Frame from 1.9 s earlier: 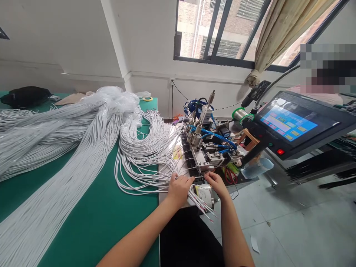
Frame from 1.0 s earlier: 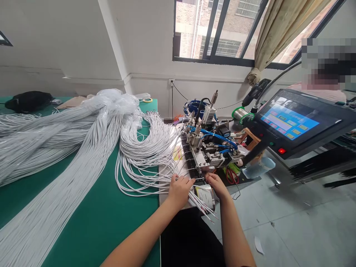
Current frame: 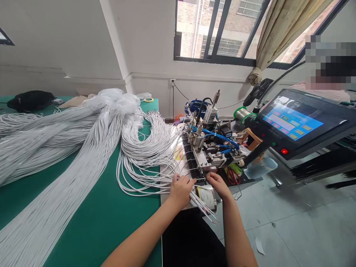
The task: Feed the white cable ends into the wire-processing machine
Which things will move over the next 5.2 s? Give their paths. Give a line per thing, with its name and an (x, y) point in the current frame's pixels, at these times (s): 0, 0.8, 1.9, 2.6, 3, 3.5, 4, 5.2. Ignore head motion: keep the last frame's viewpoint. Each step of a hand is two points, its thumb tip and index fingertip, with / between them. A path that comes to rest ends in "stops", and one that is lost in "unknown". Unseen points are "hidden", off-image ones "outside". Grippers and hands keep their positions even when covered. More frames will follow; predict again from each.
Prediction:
bunch of white cables: (195, 198) (194, 198) (194, 198) (194, 197) (194, 197) (194, 197) (187, 202) (179, 198)
left hand: (189, 187)/(196, 180) (190, 187)/(196, 181) (189, 188)/(196, 181) (189, 188)/(196, 181) (189, 189)/(196, 181) (187, 188)/(195, 180) (182, 187)/(189, 183) (179, 181)/(186, 180)
right hand: (206, 176)/(209, 181) (206, 176)/(209, 181) (206, 176)/(209, 181) (206, 176)/(209, 181) (206, 176)/(209, 181) (206, 176)/(210, 181) (207, 177)/(210, 183) (214, 190)/(213, 193)

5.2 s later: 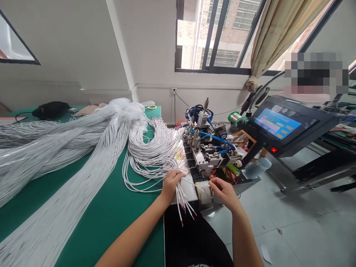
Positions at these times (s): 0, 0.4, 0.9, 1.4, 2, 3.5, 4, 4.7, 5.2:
bunch of white cables: (179, 191) (158, 187) (94, 204) (125, 225) (134, 227) (165, 197) stops
single white cable: (196, 185) (183, 178) (168, 171) (157, 174) (156, 170) (195, 181) (199, 171) (201, 174) (201, 174)
left hand: (179, 177)/(186, 176) (164, 174)/(168, 175) (113, 187)/(111, 186) (132, 209)/(135, 209) (137, 212)/(144, 211) (202, 225)/(203, 199) (192, 178)/(194, 177) (191, 182)/(198, 179) (189, 181)/(198, 177)
right hand: (210, 183)/(210, 187) (195, 187)/(195, 192) (178, 170)/(177, 172) (167, 173)/(166, 174) (169, 169)/(168, 168) (203, 183)/(199, 183) (205, 172)/(203, 171) (206, 177)/(206, 180) (205, 175)/(208, 181)

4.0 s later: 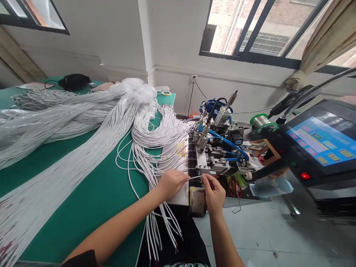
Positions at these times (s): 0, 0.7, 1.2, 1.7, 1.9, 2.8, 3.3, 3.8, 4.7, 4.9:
bunch of white cables: (156, 193) (156, 193) (156, 193) (156, 193) (156, 193) (154, 207) (170, 193) (180, 197) (179, 203) (179, 201)
single white cable: hidden hidden hidden hidden hidden hidden hidden (188, 202) (194, 189) (194, 187)
left hand: (188, 180)/(191, 179) (186, 183)/(194, 182) (184, 182)/(195, 179) (183, 180)/(190, 180) (182, 181)/(190, 181) (136, 205)/(139, 188) (149, 193)/(162, 176) (171, 192)/(185, 185) (178, 192)/(184, 188) (177, 190)/(185, 188)
right hand: (204, 178)/(202, 175) (204, 183)/(203, 185) (204, 180)/(205, 186) (211, 187)/(210, 191) (209, 207)/(208, 208) (148, 226)/(145, 216) (173, 209)/(169, 209) (195, 205)/(196, 212) (205, 185)/(202, 185) (205, 182)/(200, 180)

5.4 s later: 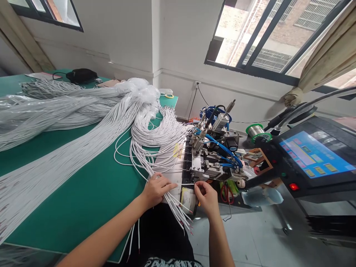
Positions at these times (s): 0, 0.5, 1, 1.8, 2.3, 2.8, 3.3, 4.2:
single white cable: (187, 185) (188, 182) (188, 182) (187, 181) (186, 172) (186, 172) hidden hidden
single white cable: hidden hidden hidden hidden hidden (173, 198) (184, 190) (188, 187)
left hand: (166, 186)/(177, 184) (166, 186)/(180, 184) (165, 186)/(178, 181) (163, 188)/(177, 180) (165, 184)/(174, 176) (170, 186)/(177, 180) (170, 188)/(176, 184) (173, 187)/(177, 186)
right hand: (195, 185)/(195, 186) (197, 183)/(196, 187) (197, 182)/(196, 186) (196, 181)/(197, 187) (204, 187)/(202, 190) (182, 213)/(173, 203) (194, 195)/(193, 192) (197, 187)/(197, 188)

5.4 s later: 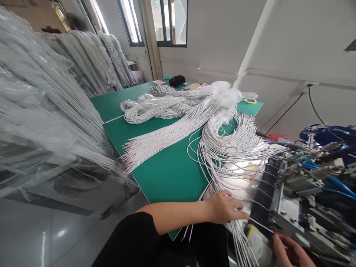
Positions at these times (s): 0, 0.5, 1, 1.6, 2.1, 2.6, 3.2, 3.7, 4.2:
single white cable: (260, 225) (260, 227) (262, 225) (259, 224) (259, 222) (260, 223) (266, 210) hidden hidden
single white cable: hidden hidden hidden hidden hidden hidden (247, 245) (264, 239) (261, 233)
left hand: (236, 212)/(247, 216) (233, 213)/(246, 216) (237, 211)/(248, 215) (229, 210)/(248, 216) (226, 209)/(246, 214) (226, 208)/(244, 212) (235, 210)/(249, 217) (242, 220)/(253, 221) (238, 217)/(246, 222)

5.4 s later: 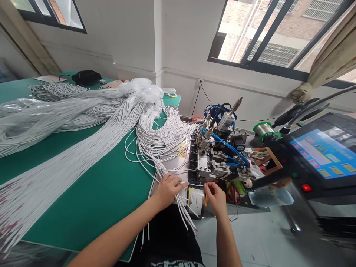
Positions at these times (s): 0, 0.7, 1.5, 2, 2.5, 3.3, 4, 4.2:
bunch of white cables: (180, 202) (179, 200) (179, 199) (179, 199) (180, 199) (179, 200) (185, 199) (185, 197)

